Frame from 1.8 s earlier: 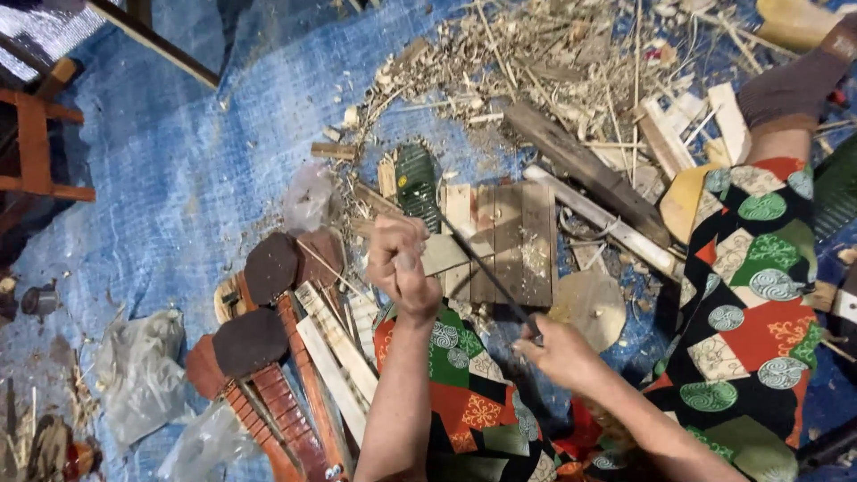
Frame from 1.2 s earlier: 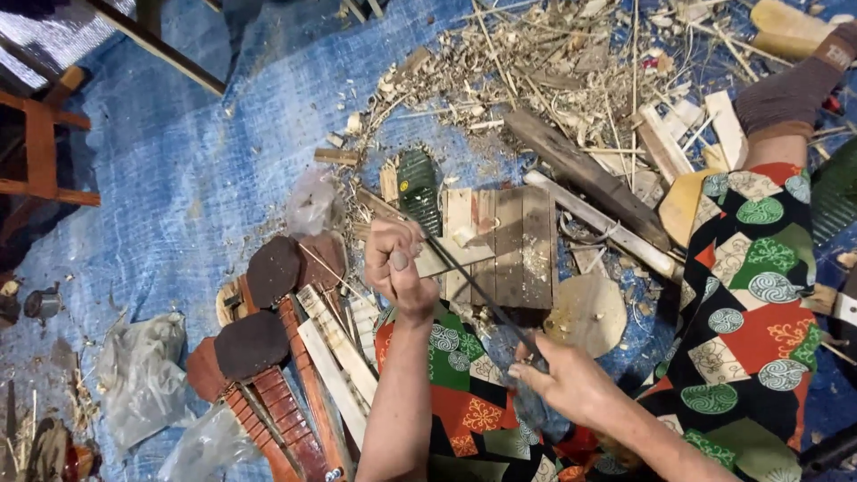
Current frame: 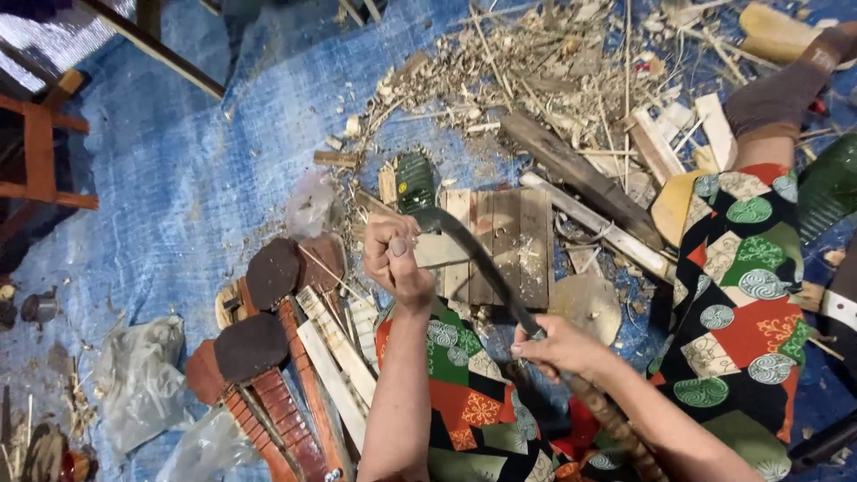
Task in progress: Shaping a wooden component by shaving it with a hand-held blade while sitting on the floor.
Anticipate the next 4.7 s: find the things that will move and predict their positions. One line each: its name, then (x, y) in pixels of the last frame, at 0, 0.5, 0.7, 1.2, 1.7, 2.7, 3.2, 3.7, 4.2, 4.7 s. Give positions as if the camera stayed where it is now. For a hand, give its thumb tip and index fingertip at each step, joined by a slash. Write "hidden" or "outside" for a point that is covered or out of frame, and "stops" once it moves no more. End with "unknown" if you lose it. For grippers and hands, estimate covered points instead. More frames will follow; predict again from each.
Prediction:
right hand: (519, 347)/(522, 344) (519, 349)/(525, 347) (515, 350)/(522, 347) (513, 360)/(516, 357) (511, 350)/(517, 347) (516, 354)/(522, 350) (519, 370)/(525, 362) (515, 357)/(521, 354) (518, 350)/(523, 350) (511, 343)/(515, 340)

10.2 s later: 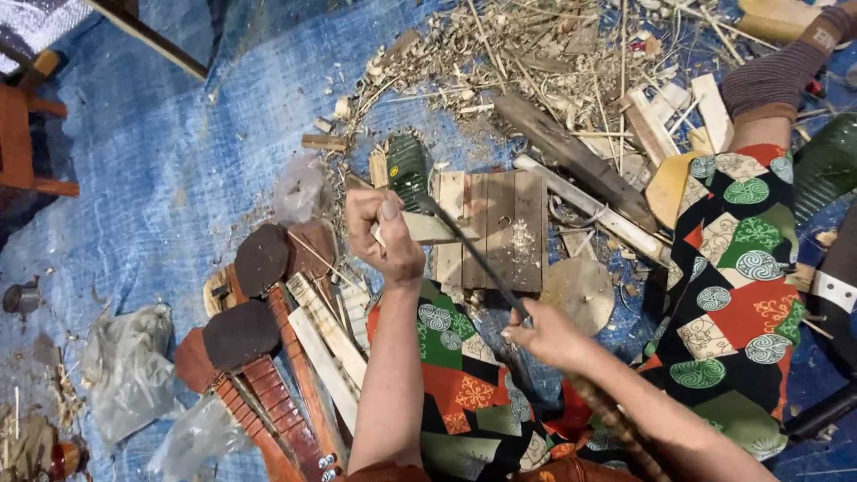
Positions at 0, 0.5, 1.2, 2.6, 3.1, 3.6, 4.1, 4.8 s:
pale wooden plank: (422, 229) (421, 223) (420, 225) (419, 232) (419, 232) (416, 232) (426, 240) (418, 248)
long-handled hooked machete: (512, 300) (517, 296) (518, 295) (518, 296) (517, 298) (515, 311) (535, 289) (579, 293)
left hand: (386, 202)/(391, 218) (387, 202)/(393, 219) (384, 201)/(389, 219) (383, 209)/(390, 223) (380, 211)/(390, 224) (381, 215)/(386, 229) (397, 219)/(402, 229) (360, 244)/(359, 225)
right hand: (511, 333)/(516, 332) (510, 331)/(516, 326) (512, 329)/(518, 327) (512, 330)/(520, 327) (514, 333)/(523, 329) (517, 342)/(519, 337) (530, 317)/(534, 314) (571, 326)/(585, 316)

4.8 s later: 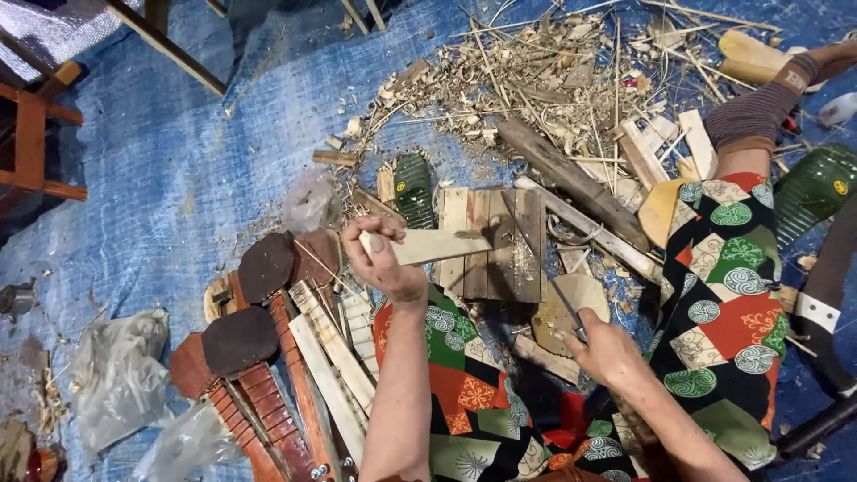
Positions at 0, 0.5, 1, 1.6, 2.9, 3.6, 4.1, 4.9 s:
pale wooden plank: (428, 245) (445, 242) (449, 241) (447, 245) (455, 242) (490, 278) (603, 261) (526, 259)
long-handled hooked machete: (569, 309) (562, 312) (543, 309) (535, 305) (564, 282) (593, 331) stops
left hand: (377, 236)/(376, 221) (413, 235)/(407, 222) (407, 239)/(402, 226) (400, 242)/(398, 232) (331, 233)/(348, 213) (318, 283)/(323, 241) (452, 223)/(443, 199) (540, 271)/(531, 248)
right hand: (563, 340)/(575, 332) (552, 345)/(562, 335) (535, 343)/(547, 334) (528, 334)/(535, 330) (571, 296)/(582, 278) (654, 257)/(616, 260) (716, 291)/(698, 272) (578, 273)/(572, 256)

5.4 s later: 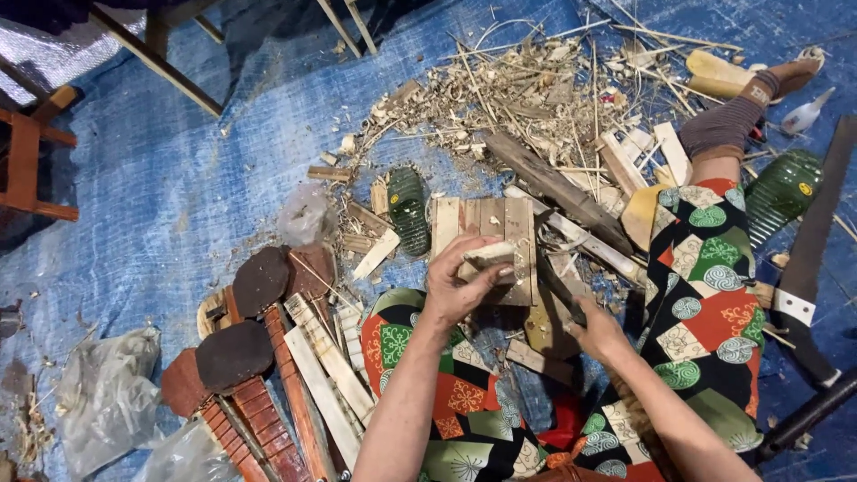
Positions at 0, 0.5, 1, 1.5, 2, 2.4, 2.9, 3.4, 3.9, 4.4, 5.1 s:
pale wooden plank: (490, 256) (484, 261) (487, 252) (569, 248) (577, 258) (578, 253) (491, 237) (452, 232) (445, 233) (435, 238) (427, 245)
long-handled hooked machete: (569, 301) (558, 302) (558, 302) hidden hidden hidden (573, 312) (609, 321) (507, 315) (500, 314) (516, 304)
left hand: (511, 265)/(499, 244) (476, 238)/(472, 235) (454, 228)/(440, 216) (526, 324)/(521, 281) (553, 347)/(551, 272) (595, 331)/(568, 280) (484, 268)/(433, 232) (427, 257)/(377, 225) (431, 259)/(377, 222) (420, 261)/(368, 222) (421, 266)/(373, 225)
right hand: (566, 327)/(572, 299) (526, 316)/(541, 277) (521, 333)/(521, 320) (564, 282)/(552, 285) (577, 278)/(559, 286) (581, 272)/(561, 280) (559, 331)/(571, 302) (613, 341)/(595, 331) (501, 347)/(508, 342) (494, 350)/(499, 342) (506, 328)/(514, 326)

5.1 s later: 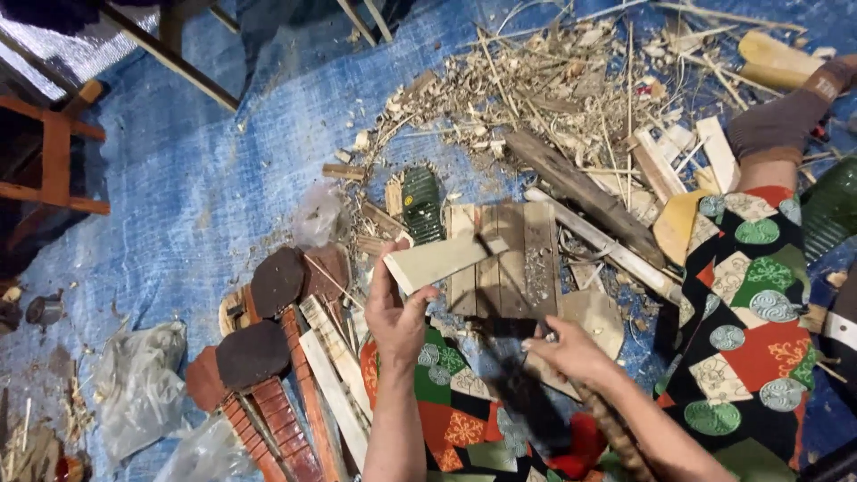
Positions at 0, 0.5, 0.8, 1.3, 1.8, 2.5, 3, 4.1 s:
pale wooden plank: (442, 260) (441, 257) (441, 260) (438, 258) (434, 266) (433, 266) (428, 271) (423, 264)
long-handled hooked machete: (538, 323) (527, 315) (519, 320) (502, 339) (506, 340) (512, 337) (528, 327) (508, 332)
left hand: (435, 282)/(384, 237) (432, 289)/(381, 241) (431, 301)/(390, 246) (427, 291)/(380, 246) (421, 287)/(377, 247) (415, 287)/(376, 247) (421, 292)/(375, 248) (402, 283)/(360, 244)
right hand: (528, 341)/(536, 339) (523, 342)/(529, 340) (517, 351)/(522, 349) (503, 377)/(510, 368) (501, 374)/(510, 368) (504, 371)/(513, 365) (518, 350)/(526, 348) (503, 366)/(511, 359)

